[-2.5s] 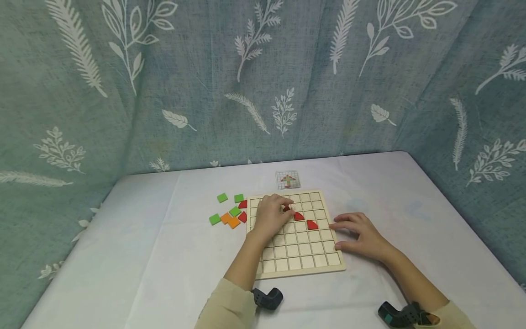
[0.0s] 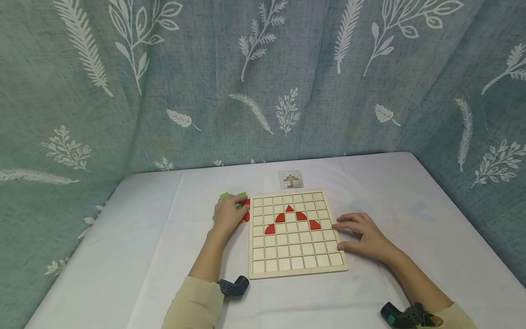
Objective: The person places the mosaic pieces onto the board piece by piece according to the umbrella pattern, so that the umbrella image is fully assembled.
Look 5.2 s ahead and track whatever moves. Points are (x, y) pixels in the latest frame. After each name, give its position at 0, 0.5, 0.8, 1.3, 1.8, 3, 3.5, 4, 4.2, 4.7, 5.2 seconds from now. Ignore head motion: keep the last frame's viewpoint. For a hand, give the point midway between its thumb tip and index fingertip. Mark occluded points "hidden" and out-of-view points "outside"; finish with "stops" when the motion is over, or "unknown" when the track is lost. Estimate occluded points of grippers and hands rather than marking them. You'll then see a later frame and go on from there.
red quarter-circle tile: (247, 202) (246, 205) (245, 206) (242, 209) (245, 208) (244, 208) (253, 216) (263, 225) (264, 227) (277, 241) (282, 255)
left hand: (238, 201) (236, 204) (238, 203) (234, 206) (237, 207) (238, 208) (247, 215) (258, 226) (261, 230) (270, 244) (276, 258)

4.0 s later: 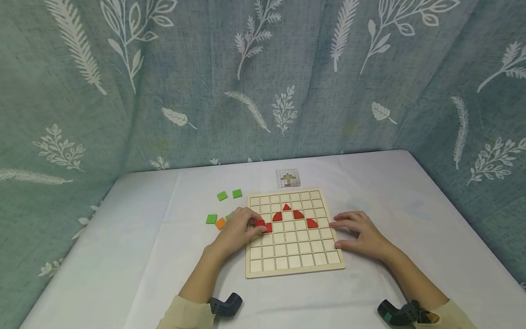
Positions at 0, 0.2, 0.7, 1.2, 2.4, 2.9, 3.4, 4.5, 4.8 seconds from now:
red quarter-circle tile: (261, 224) (261, 226) (274, 240) (279, 255) (283, 262) stops
left hand: (255, 225) (258, 229) (268, 243) (273, 257) (275, 263) (270, 252) (256, 236) (230, 222) (234, 221)

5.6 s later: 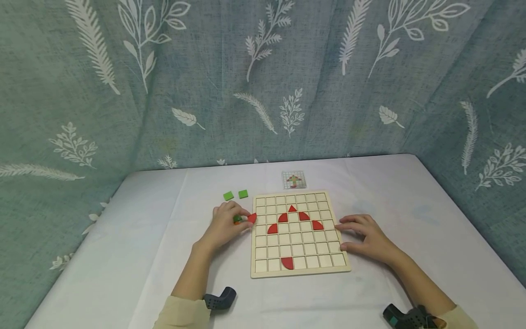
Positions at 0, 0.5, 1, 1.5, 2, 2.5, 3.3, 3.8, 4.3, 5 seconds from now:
red quarter-circle tile: (252, 218) (264, 222) (278, 231) (291, 242) (299, 253) (300, 261) stops
left hand: (242, 220) (253, 225) (267, 234) (280, 245) (288, 256) (287, 264) (286, 262) (281, 254) (268, 243) (253, 236)

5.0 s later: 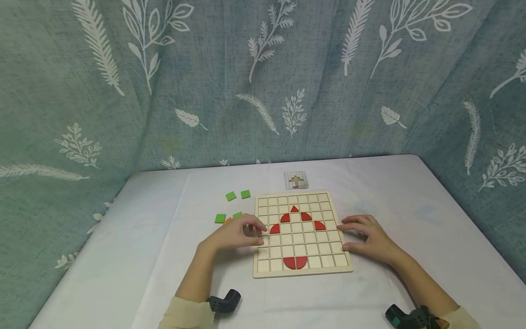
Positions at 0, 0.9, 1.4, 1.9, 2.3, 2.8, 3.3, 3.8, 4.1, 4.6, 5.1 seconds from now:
orange square tile: hidden (238, 227) (239, 227) (242, 221) (253, 220) (266, 221) (286, 221) (292, 225) (295, 227) stops
left hand: (255, 236) (230, 227) (231, 228) (232, 222) (243, 222) (257, 223) (274, 222) (282, 225) stops

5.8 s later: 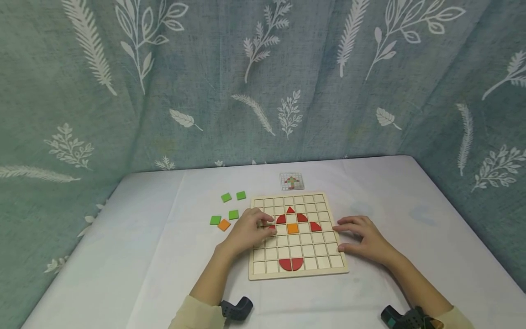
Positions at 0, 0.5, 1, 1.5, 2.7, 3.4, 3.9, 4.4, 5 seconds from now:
orange square tile: (224, 225) (224, 225) (224, 225) (224, 224) (238, 227) (260, 227) (283, 238) (295, 249) (296, 251)
left hand: (265, 226) (254, 225) (240, 225) (221, 224) (227, 230) (249, 230) (271, 241) (283, 252) (283, 252)

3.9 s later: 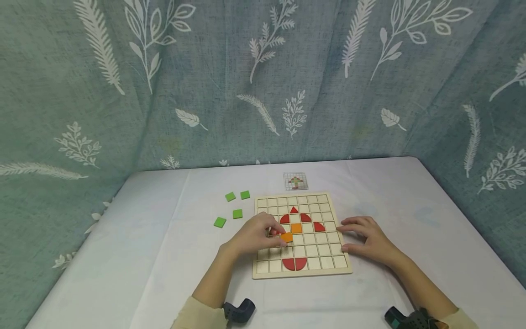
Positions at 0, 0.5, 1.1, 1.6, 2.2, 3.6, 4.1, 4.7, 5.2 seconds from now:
orange square tile: (287, 238) (299, 248) stops
green square tile: (219, 222) (219, 222) (219, 222) (219, 222) (219, 222) (219, 222) (229, 220) (248, 211) (269, 213)
left hand: (275, 240) (287, 251) (286, 251) (286, 245) (262, 231) (211, 222) (219, 221) (237, 214) (257, 216)

